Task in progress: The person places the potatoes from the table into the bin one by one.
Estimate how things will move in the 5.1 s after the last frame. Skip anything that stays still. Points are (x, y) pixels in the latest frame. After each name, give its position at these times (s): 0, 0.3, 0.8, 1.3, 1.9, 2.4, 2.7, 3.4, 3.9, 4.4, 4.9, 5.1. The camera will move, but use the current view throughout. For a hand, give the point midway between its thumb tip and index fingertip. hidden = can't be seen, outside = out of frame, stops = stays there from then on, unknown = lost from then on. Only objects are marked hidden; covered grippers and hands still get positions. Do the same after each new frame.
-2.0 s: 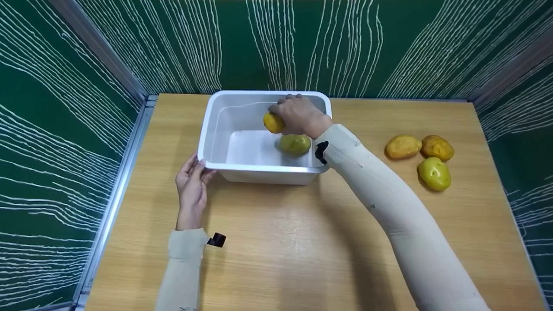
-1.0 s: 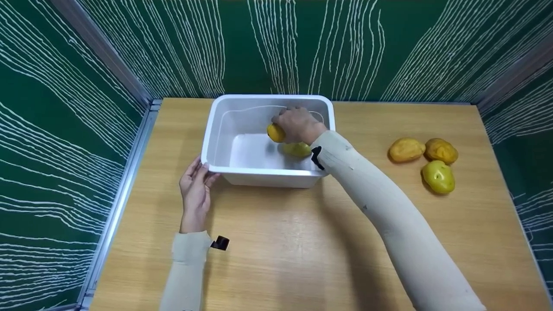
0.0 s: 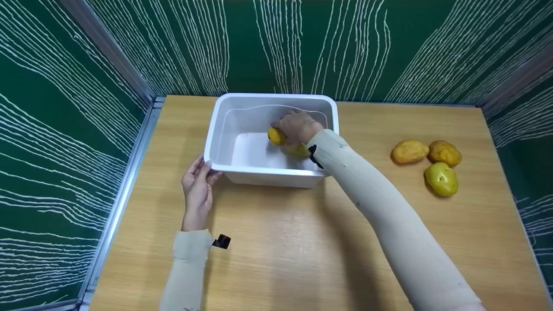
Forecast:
right hand: (293, 136) (293, 137) (293, 137) (292, 136) (292, 136) (298, 133) (299, 127) (310, 124) (328, 125) (346, 129) (368, 137) (376, 140)

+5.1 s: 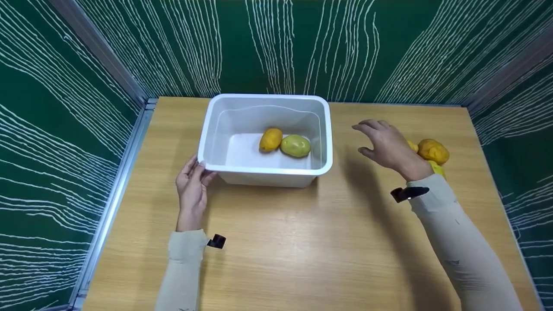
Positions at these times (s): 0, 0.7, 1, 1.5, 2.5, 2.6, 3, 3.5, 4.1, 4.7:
oblong golden-yellow potato: (411, 147) (411, 147) (411, 147) (411, 147) (395, 145) (394, 144) (392, 145) (391, 145) (387, 135) (382, 128)
right hand: (367, 138) (392, 151) (402, 154) (413, 153) (417, 147) (417, 147) (418, 147) (414, 150) (408, 140) (403, 134)

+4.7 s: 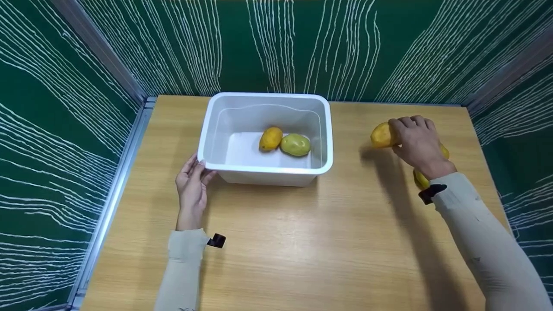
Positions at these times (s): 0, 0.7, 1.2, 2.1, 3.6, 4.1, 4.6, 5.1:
oblong golden-yellow potato: (385, 135) (379, 128) (373, 124) (363, 114) (328, 107) (314, 110) (304, 113) (294, 115)
right hand: (403, 134) (397, 128) (390, 124) (381, 112) (346, 104) (330, 107) (320, 109) (309, 112)

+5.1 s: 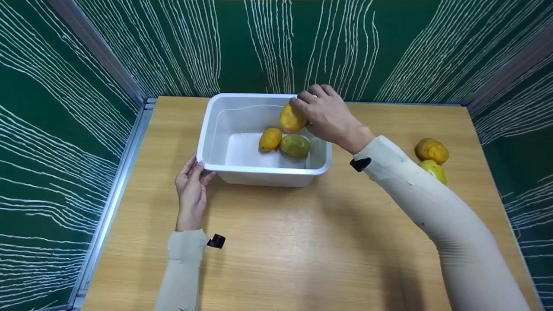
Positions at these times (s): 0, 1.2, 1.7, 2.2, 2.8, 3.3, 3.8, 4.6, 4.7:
oblong golden-yellow potato: (293, 117) (278, 121) (276, 121) (271, 121) (266, 127) (264, 129) (260, 131) stops
right hand: (308, 113) (289, 120) (289, 120) (285, 120) (282, 123) (280, 126) (276, 130) stops

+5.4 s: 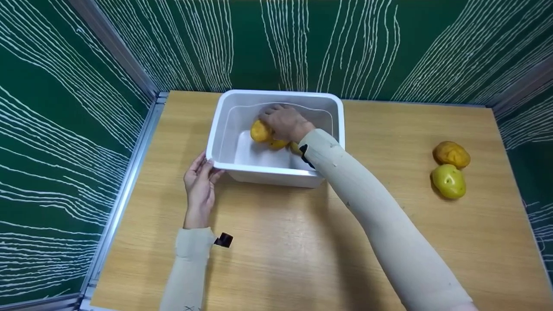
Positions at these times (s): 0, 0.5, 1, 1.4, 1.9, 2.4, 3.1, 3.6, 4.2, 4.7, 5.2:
oblong golden-yellow potato: (262, 130) (259, 130) (258, 136) (253, 159) stops
right hand: (277, 126) (274, 128) (279, 127) (285, 124) (293, 118) (306, 119) (333, 117) (360, 118) (388, 128) (397, 142) (408, 153)

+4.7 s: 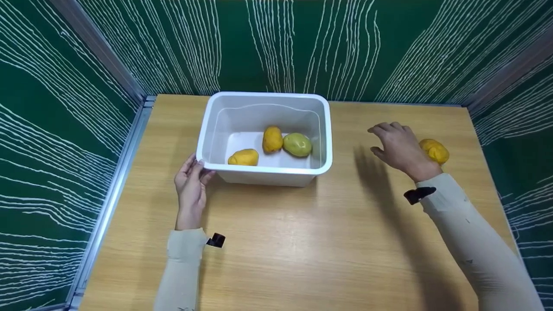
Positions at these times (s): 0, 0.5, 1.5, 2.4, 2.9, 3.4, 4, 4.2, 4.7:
right hand: (381, 140) (391, 150) (416, 163) (431, 176) (437, 178) stops

